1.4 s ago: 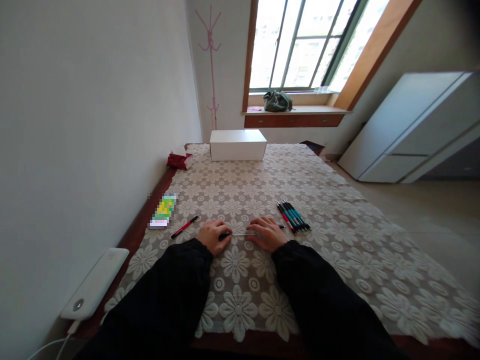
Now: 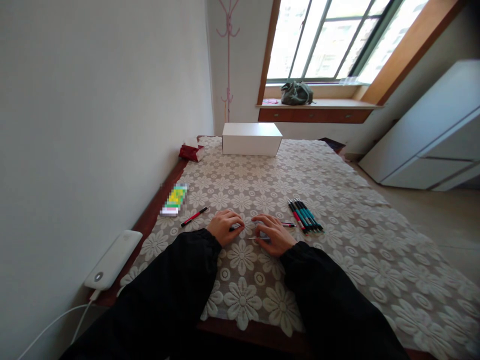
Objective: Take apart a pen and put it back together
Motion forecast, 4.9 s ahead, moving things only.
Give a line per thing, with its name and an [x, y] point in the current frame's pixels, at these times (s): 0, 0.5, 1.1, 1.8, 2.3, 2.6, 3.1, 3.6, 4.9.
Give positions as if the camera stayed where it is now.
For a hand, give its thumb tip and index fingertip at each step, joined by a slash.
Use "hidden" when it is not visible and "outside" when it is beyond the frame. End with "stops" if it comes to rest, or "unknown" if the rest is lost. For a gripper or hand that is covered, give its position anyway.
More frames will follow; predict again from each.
thin pen ink refill: [257, 238] [260, 236] [260, 236] [258, 234] [253, 230] [251, 228] stops
left hand: [243, 229]/[244, 229] [238, 234]/[240, 221] [230, 232]/[231, 228] [239, 232]/[240, 226] [242, 230]/[242, 230] [242, 228]/[242, 228] [244, 230]/[246, 230] stops
right hand: [259, 240]/[257, 238] [257, 241]/[256, 237] [259, 233]/[256, 233] [258, 232]/[256, 233] [260, 226]/[257, 228] [258, 230]/[251, 230] stops

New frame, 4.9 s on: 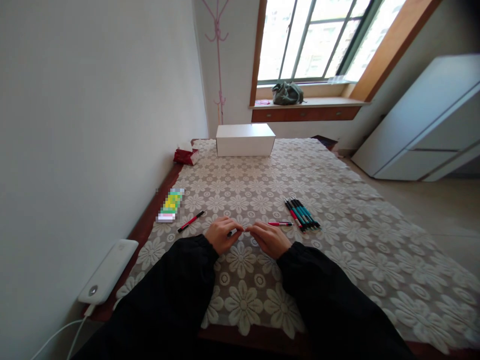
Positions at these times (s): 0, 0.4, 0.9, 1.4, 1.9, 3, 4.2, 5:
red pen barrel: [280, 224] [280, 224] [280, 224] [273, 223] [255, 229] [255, 231] stops
left hand: [242, 232]/[243, 233] [242, 234]/[244, 233] [242, 235]/[242, 227] [235, 228]/[235, 226] [238, 231]/[238, 228] [238, 231]/[238, 231] [228, 234]/[231, 228] [237, 234]/[238, 233]
right hand: [253, 233]/[246, 234] [251, 234]/[245, 234] [250, 236]/[241, 232] [272, 224]/[268, 223] [254, 232]/[250, 232] [255, 233]/[249, 230] [251, 233]/[251, 235] [251, 233]/[250, 235]

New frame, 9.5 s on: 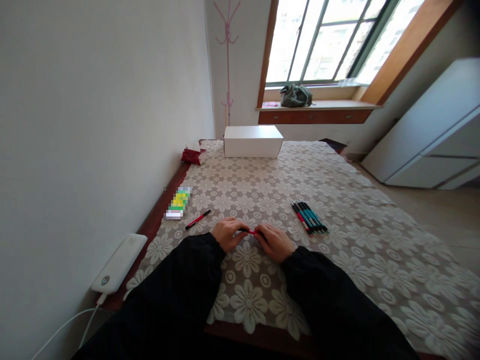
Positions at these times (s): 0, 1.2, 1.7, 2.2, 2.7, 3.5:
red pen barrel: [254, 233] [254, 234] [258, 230] [258, 228] [262, 228] [291, 215]
black pen grip section: [244, 231] [243, 232] [248, 229] [247, 226] [251, 229] [283, 206]
left hand: [248, 234]/[250, 233] [171, 205]/[168, 201] [178, 203]/[179, 202] [243, 233]/[244, 228] [249, 230]/[249, 228] [216, 216]/[218, 205]
right hand: [255, 235]/[255, 237] [255, 237]/[255, 237] [260, 231]/[258, 232] [259, 230]/[257, 232] [269, 221]/[268, 211] [288, 219]/[293, 220]

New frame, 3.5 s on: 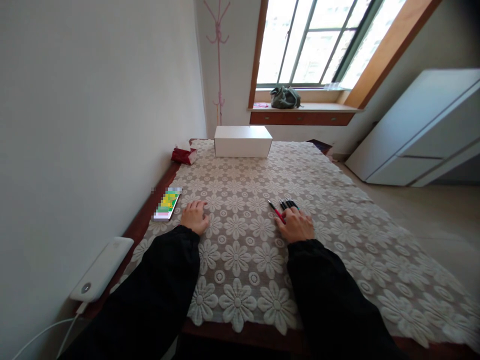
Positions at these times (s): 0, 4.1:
left hand: [205, 216]/[208, 206] outside
right hand: [276, 218]/[281, 218] [246, 233]/[242, 232]

